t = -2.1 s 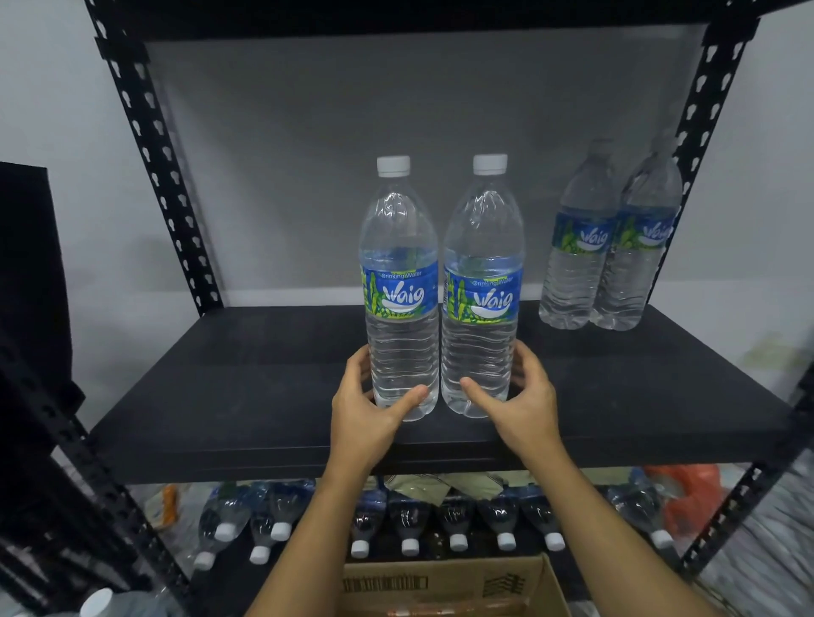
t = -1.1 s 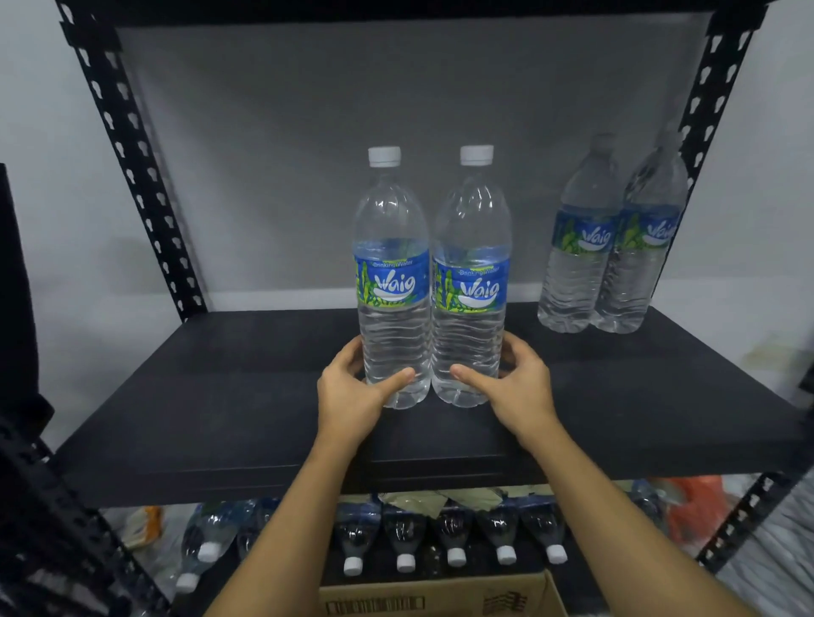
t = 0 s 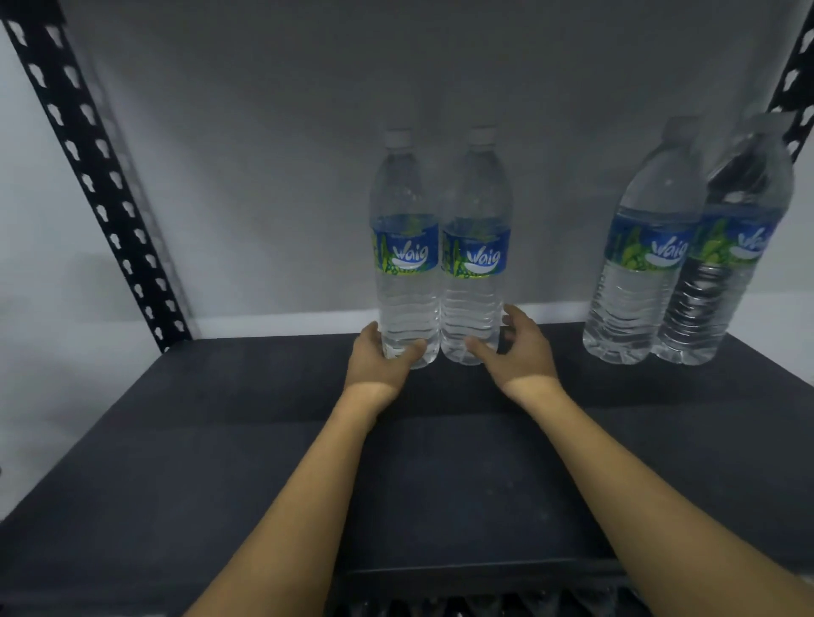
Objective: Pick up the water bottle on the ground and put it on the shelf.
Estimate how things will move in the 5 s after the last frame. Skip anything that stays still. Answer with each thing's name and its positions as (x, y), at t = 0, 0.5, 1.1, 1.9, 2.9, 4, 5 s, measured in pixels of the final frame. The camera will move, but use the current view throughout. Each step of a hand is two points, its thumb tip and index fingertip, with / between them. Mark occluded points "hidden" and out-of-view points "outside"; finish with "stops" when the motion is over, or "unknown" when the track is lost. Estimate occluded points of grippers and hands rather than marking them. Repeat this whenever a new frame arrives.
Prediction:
clear water bottle with blue label: (406, 249) (420, 214) stops
clear water bottle with blue label: (474, 249) (497, 233) stops
clear water bottle with blue label: hidden outside outside outside outside hidden (399, 365)
clear water bottle with blue label: outside outside outside outside outside hidden (537, 359)
left hand: (421, 349)/(403, 327) (298, 554)/(290, 511) outside outside outside unknown
right hand: (467, 342)/(489, 312) (401, 544)/(410, 502) outside outside outside unknown

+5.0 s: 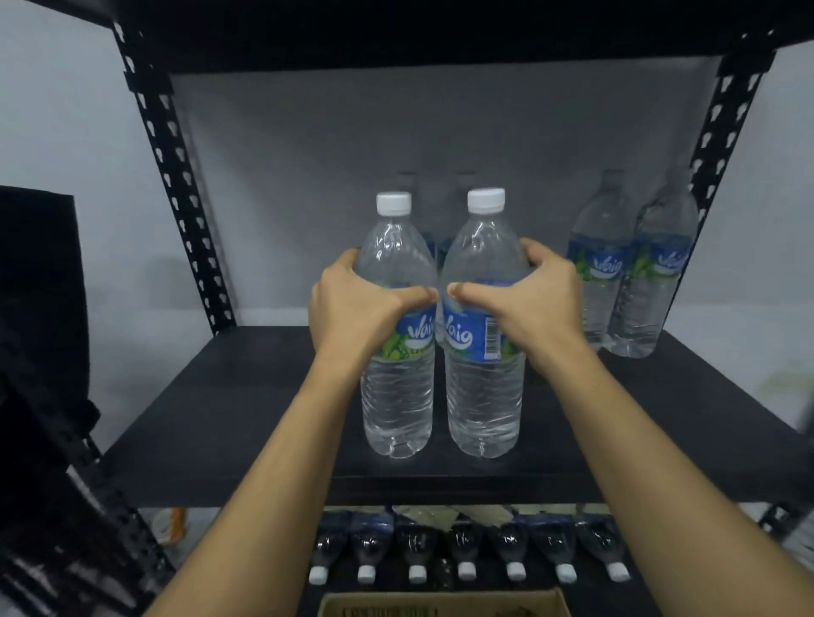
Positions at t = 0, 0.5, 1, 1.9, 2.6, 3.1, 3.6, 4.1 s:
left hand: (437, 289)/(389, 269) (431, 290)/(383, 267) (429, 294)/(378, 267) (434, 425)/(367, 372) (427, 427)/(368, 378) (406, 424)/(377, 379) stops
right hand: (448, 287)/(486, 261) (462, 284)/(498, 263) (463, 288)/(504, 263) (460, 428)/(516, 376) (461, 424)/(516, 376) (463, 425)/(516, 378) (463, 425)/(516, 377) (457, 428)/(516, 383)

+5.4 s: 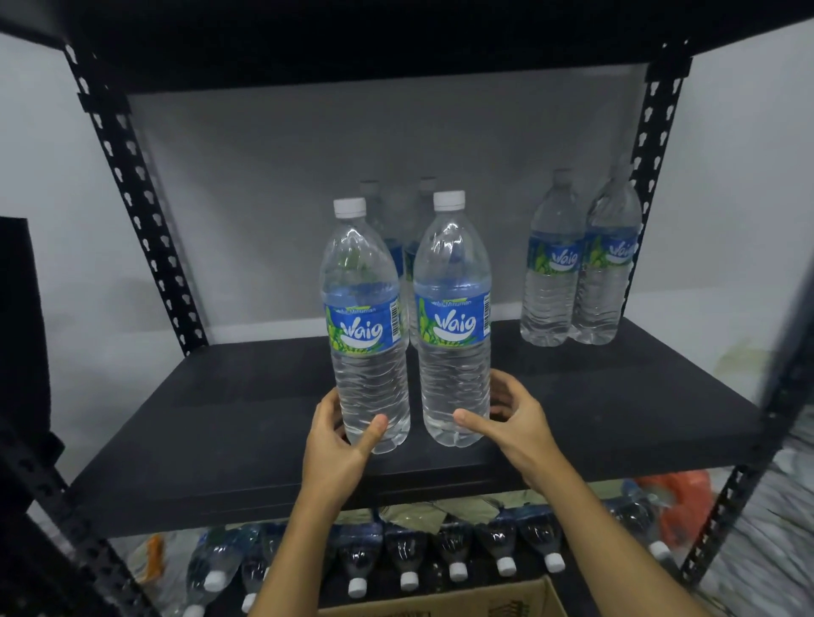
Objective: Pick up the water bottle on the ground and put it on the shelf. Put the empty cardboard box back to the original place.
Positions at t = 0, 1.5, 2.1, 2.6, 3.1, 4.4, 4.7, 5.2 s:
clear water bottle with blue label: (365, 327) (196, 317) (212, 279) (224, 320) stops
clear water bottle with blue label: (453, 321) (268, 309) (267, 274) (276, 317) stops
left hand: (385, 420)/(356, 387) (222, 396)/(201, 375) (231, 346)/(215, 331) (238, 365)/(212, 344) (320, 480)/(312, 459) outside outside outside
right hand: (453, 416)/(478, 372) (265, 396)/(294, 368) (263, 345)/(287, 331) (281, 356)/(301, 341) (393, 474)/(402, 449) outside outside outside

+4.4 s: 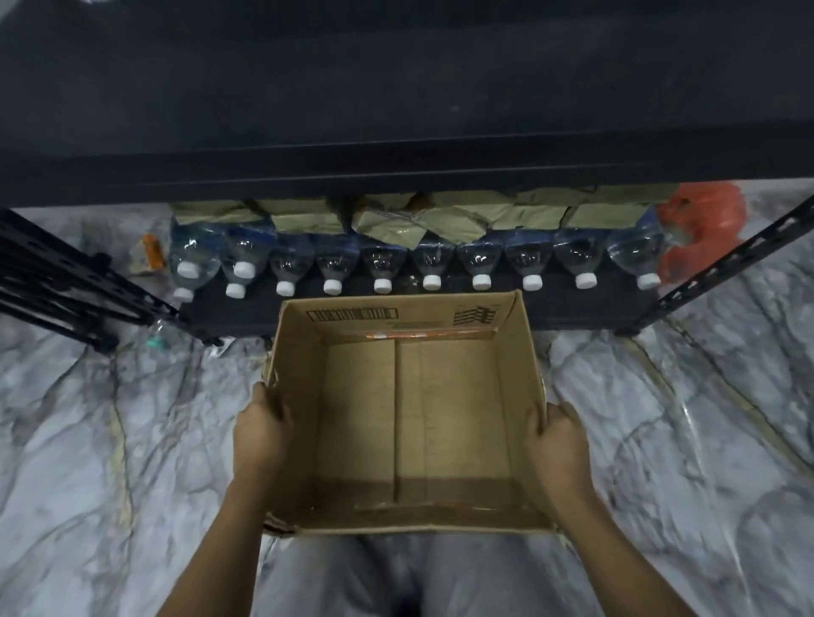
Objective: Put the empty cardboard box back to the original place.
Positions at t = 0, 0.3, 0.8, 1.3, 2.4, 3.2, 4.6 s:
empty cardboard box: (410, 413) (411, 420) (405, 421) (352, 529) hidden hidden hidden
left hand: (281, 402)/(271, 399) (277, 404)/(274, 394) (275, 403)/(273, 388) (182, 488)/(188, 501) unknown
right hand: (537, 407)/(535, 430) (539, 408)/(536, 431) (542, 406)/(540, 426) (564, 491)/(567, 541) unknown

